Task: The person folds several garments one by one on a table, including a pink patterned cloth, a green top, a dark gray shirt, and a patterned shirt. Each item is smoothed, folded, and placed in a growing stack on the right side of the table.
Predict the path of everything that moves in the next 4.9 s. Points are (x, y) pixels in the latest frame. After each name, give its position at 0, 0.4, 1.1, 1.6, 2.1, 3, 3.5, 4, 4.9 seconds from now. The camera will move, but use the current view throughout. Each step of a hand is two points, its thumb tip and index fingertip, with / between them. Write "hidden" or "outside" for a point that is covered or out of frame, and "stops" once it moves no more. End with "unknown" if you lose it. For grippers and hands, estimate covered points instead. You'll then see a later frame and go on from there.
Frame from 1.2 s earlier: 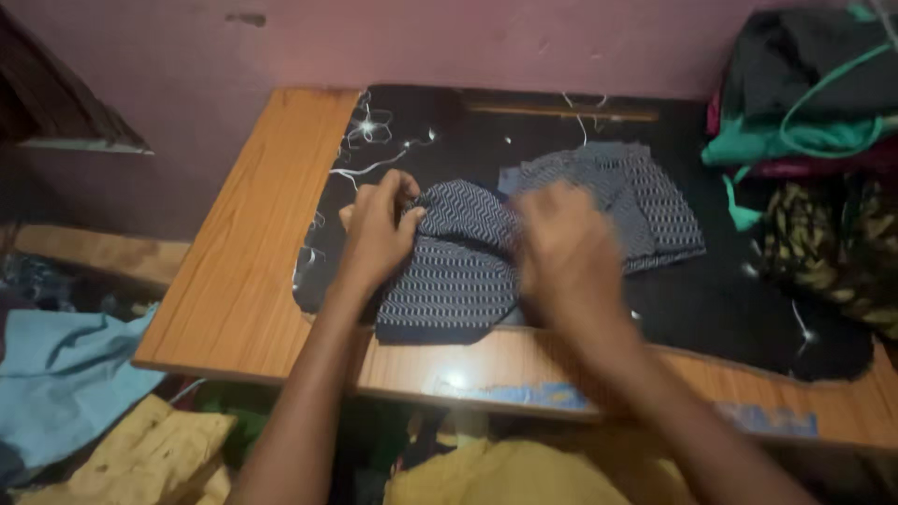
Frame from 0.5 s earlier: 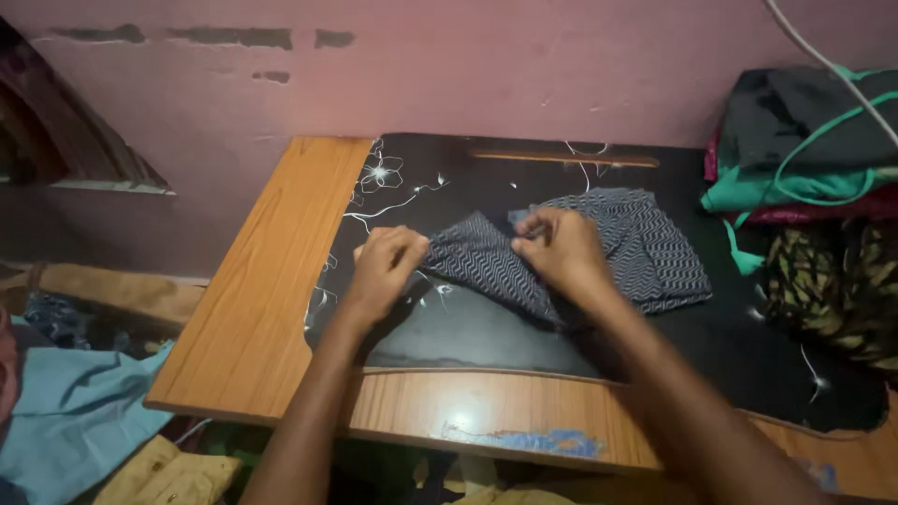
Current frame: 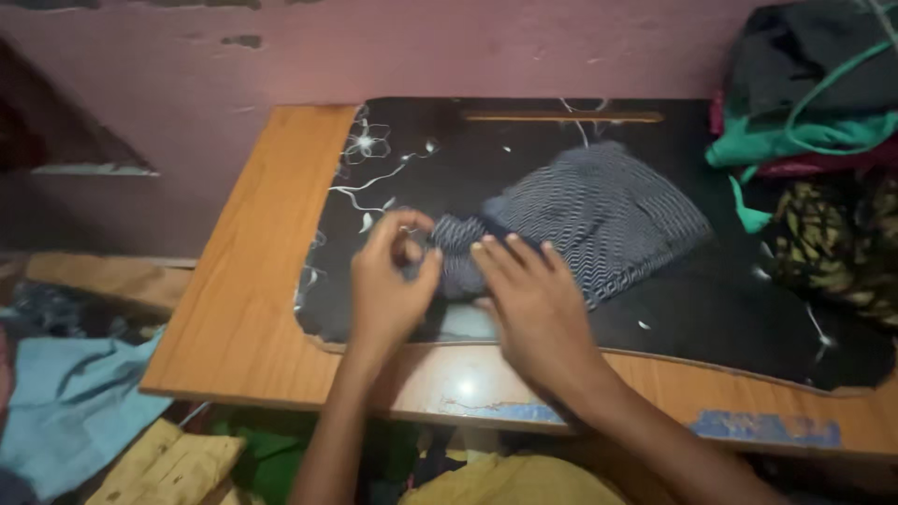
navy and white patterned garment: (568, 231) (547, 243) (545, 221) (897, 103) (798, 79) (839, 65) (820, 74) (863, 56) (863, 56)
black and yellow camouflage-print cloth: (835, 250) (835, 250) (835, 250) (835, 250) (835, 250) (835, 250) (835, 250) (835, 250) outside
left hand: (441, 260)/(430, 229) (512, 331)/(509, 217) (550, 252)/(527, 175) (514, 205)/(498, 160) (501, 174)/(480, 142) stops
right hand: (486, 300)/(478, 250) (559, 272)/(533, 251) (550, 282)/(539, 215) outside (851, 101)/(803, 55) (813, 153)/(825, 57) (813, 128)/(828, 52) (834, 217)/(876, 94) outside

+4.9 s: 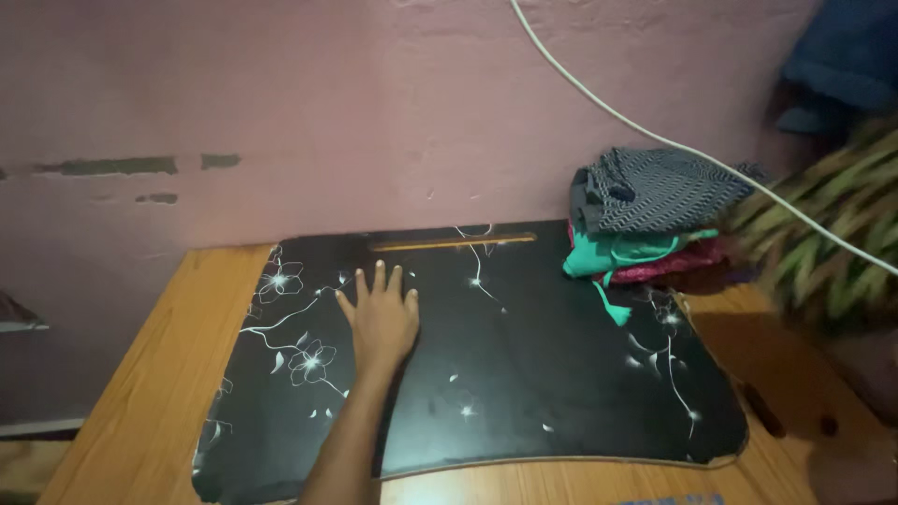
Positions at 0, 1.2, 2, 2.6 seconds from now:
black and yellow camouflage-print cloth: (835, 231) (650, 187) hidden hidden
left hand: (411, 293)/(393, 267) (409, 295)/(389, 268) (151, 432)/(90, 401) outside
right hand: (805, 234)/(833, 192) (624, 192)/(648, 153) (263, 392)/(255, 346) (252, 411)/(241, 368)

